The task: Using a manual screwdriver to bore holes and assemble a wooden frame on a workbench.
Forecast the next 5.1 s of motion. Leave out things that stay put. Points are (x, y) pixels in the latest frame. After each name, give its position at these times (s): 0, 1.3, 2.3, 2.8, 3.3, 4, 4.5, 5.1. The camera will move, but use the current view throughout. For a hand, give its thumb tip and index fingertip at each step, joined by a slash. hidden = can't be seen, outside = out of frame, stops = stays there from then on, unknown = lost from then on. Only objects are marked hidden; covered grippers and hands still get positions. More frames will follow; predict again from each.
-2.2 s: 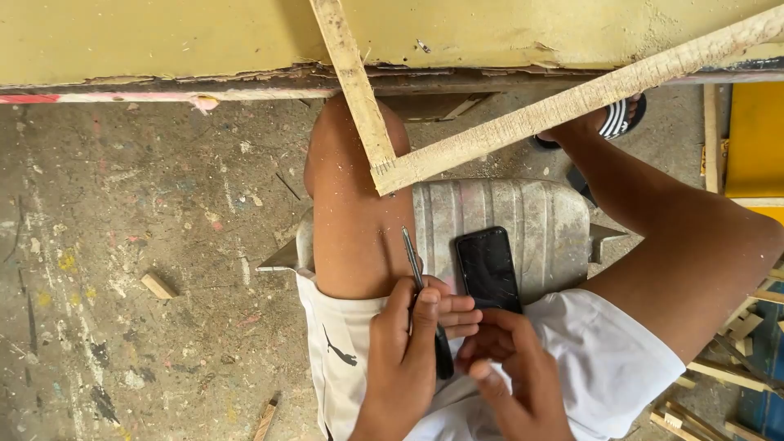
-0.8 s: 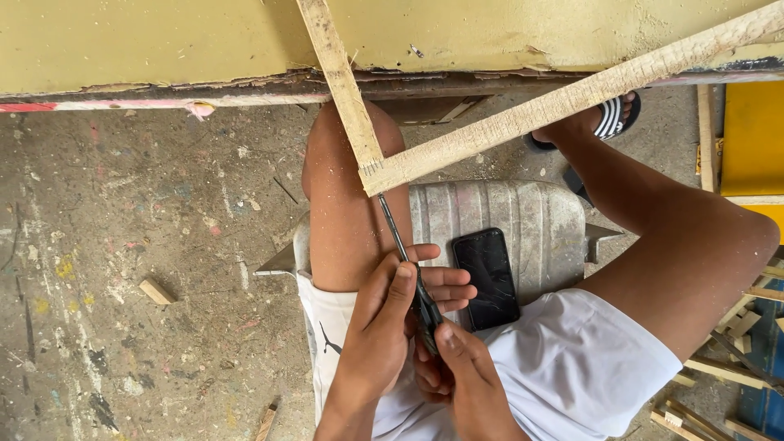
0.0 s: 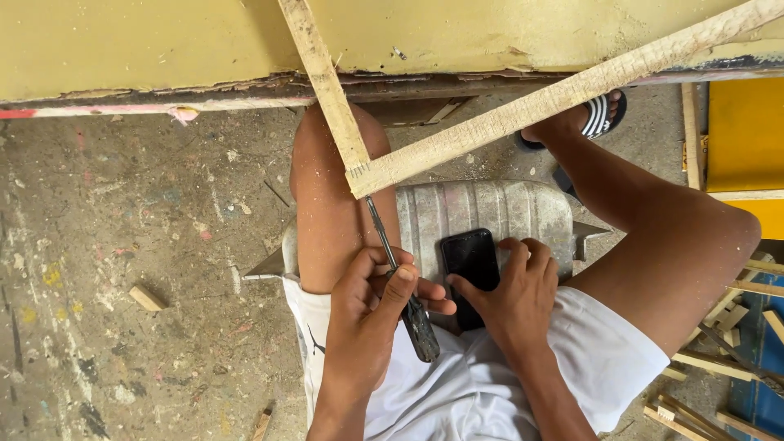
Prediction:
black-handled screwdriver: (401, 284) (398, 279) (396, 276) (401, 268) (395, 273) (409, 292) (453, 275) (443, 261)
rectangular wooden frame: (435, 149) (435, 149) (435, 149) (435, 149) (441, 130) (458, 142) (462, 153) (476, 157)
left hand: (409, 264)/(411, 271) (405, 275)/(416, 278) (414, 264)/(393, 288) (437, 260)/(393, 282) (362, 118)/(347, 163) (371, 129)/(359, 167) (406, 38)/(308, 61) (374, 54)/(360, 60)
right hand: (454, 278)/(504, 244) (451, 284)/(500, 252) (447, 297)/(493, 249) (412, 324)/(428, 300) (403, 321)/(407, 332) (436, 306)/(433, 370) (468, 311)/(475, 296) (434, 277)/(459, 300)

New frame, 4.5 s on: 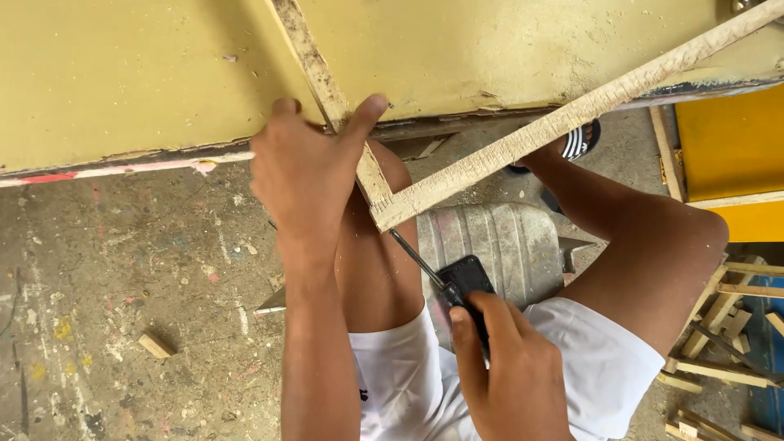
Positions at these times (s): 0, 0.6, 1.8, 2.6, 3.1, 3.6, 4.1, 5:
black-handled screwdriver: (446, 289) (437, 279) (430, 278) (442, 305) (443, 308) (453, 306) stops
rectangular wooden frame: (443, 184) (456, 188) stops
left hand: (388, 98)/(310, 120) (364, 111)/(352, 116) (364, 124)/(351, 130) (381, 107)/(356, 110) (390, 88)/(357, 122) (387, 97)/(354, 124) stops
right hand: (461, 320)/(468, 307) (430, 294)/(455, 314) (428, 292)/(443, 313) (429, 237)/(410, 296) (447, 317)/(421, 262) (456, 326)/(451, 297) (449, 322)/(445, 289) (446, 322)/(468, 327)

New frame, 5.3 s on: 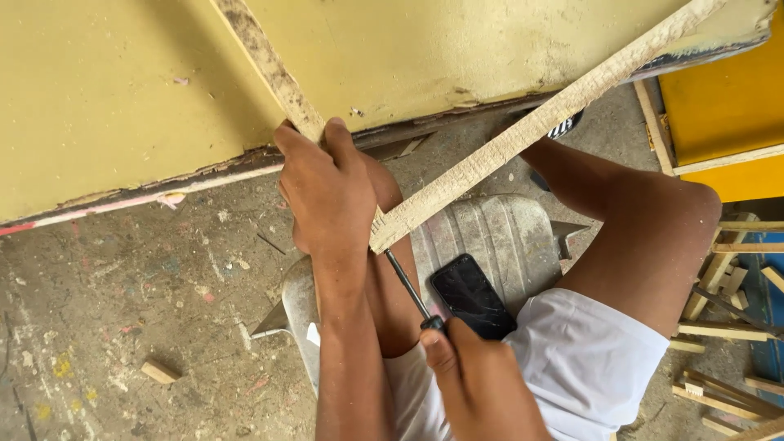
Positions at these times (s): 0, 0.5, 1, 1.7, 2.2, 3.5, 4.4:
rectangular wooden frame: (434, 197) (427, 208) (436, 212) (434, 208) (434, 213) (436, 207) (417, 207)
left hand: (331, 122)/(300, 132) (329, 119)/(314, 129) (342, 128)/(330, 146) (334, 126)/(310, 135) (337, 124)/(329, 142) (335, 123)/(317, 130) (345, 112)/(338, 133)
right hand: (429, 336)/(441, 360) (433, 300)/(444, 362) (447, 326)/(434, 355) (429, 343)/(466, 365) (435, 319)/(444, 370) (428, 324)/(449, 355) (438, 291)/(449, 344)

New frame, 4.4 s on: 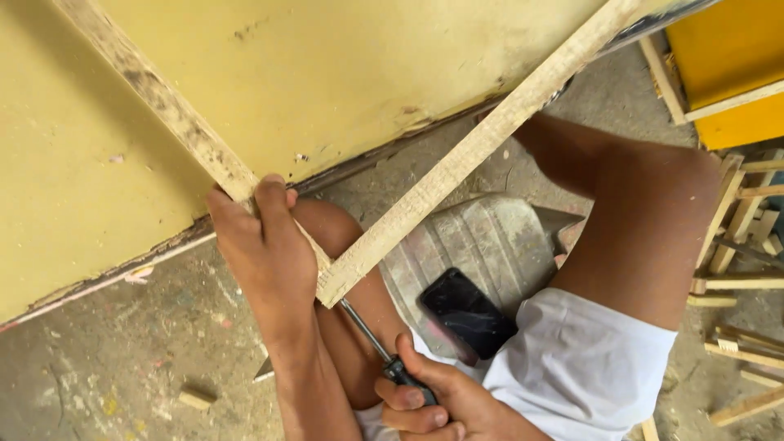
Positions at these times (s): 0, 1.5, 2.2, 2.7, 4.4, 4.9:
black-handled screwdriver: (394, 367) (513, 205) (493, 225) (525, 167) outside outside
rectangular wooden frame: (386, 233) (392, 209) (392, 209) (397, 210) outside outside
right hand: (404, 338)/(418, 397) (503, 212)/(510, 233) (483, 235)/(499, 258) (500, 177)/(487, 177) outside outside

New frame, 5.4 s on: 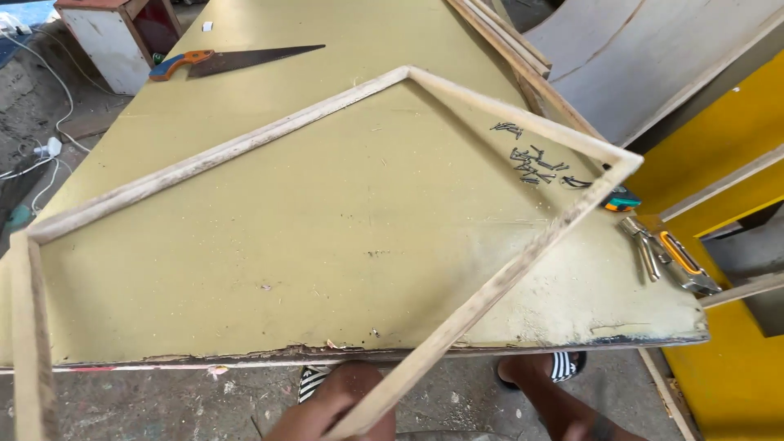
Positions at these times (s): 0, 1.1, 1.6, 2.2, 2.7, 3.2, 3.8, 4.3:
black-handled screwdriver: (600, 429) outside (567, 429) (532, 264) (541, 185) (533, 183) (538, 211) (435, 221)
rectangular wooden frame: (306, 116) (297, 140) (508, 262) (332, 324) stops
left hand: (397, 428)/(390, 428) (151, 255)/(119, 264) (55, 352)/(21, 399) (139, 305)/(127, 294) (184, 360)/(153, 324) (180, 347)/(143, 314) (204, 341)/(141, 307) (206, 338)/(138, 310)
right hand: (535, 358)/(535, 353) (502, 409)/(514, 402) outside (522, 271)/(529, 288) (539, 193)/(547, 199) (535, 190)/(533, 176) (532, 224)/(525, 226) (428, 226)/(441, 255)

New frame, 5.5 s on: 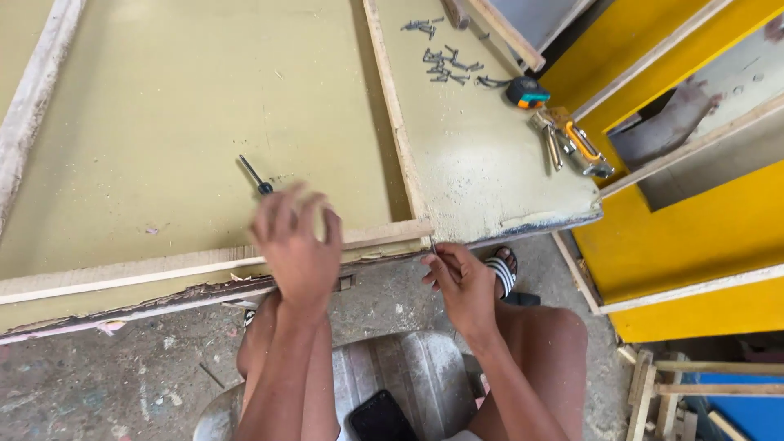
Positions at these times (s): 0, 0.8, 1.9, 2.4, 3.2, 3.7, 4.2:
left hand: (323, 210)/(320, 197) (288, 211)/(292, 201) (296, 215)/(300, 207) (297, 216)/(300, 207) (306, 208)/(298, 191) (437, 269)/(435, 280) (428, 257)/(433, 252)
right hand: (433, 259)/(432, 250) (428, 256)/(427, 250) (428, 243)/(434, 244) (428, 241)/(427, 247) (421, 240)/(425, 242) (439, 242)/(423, 241) (433, 248)/(426, 246)

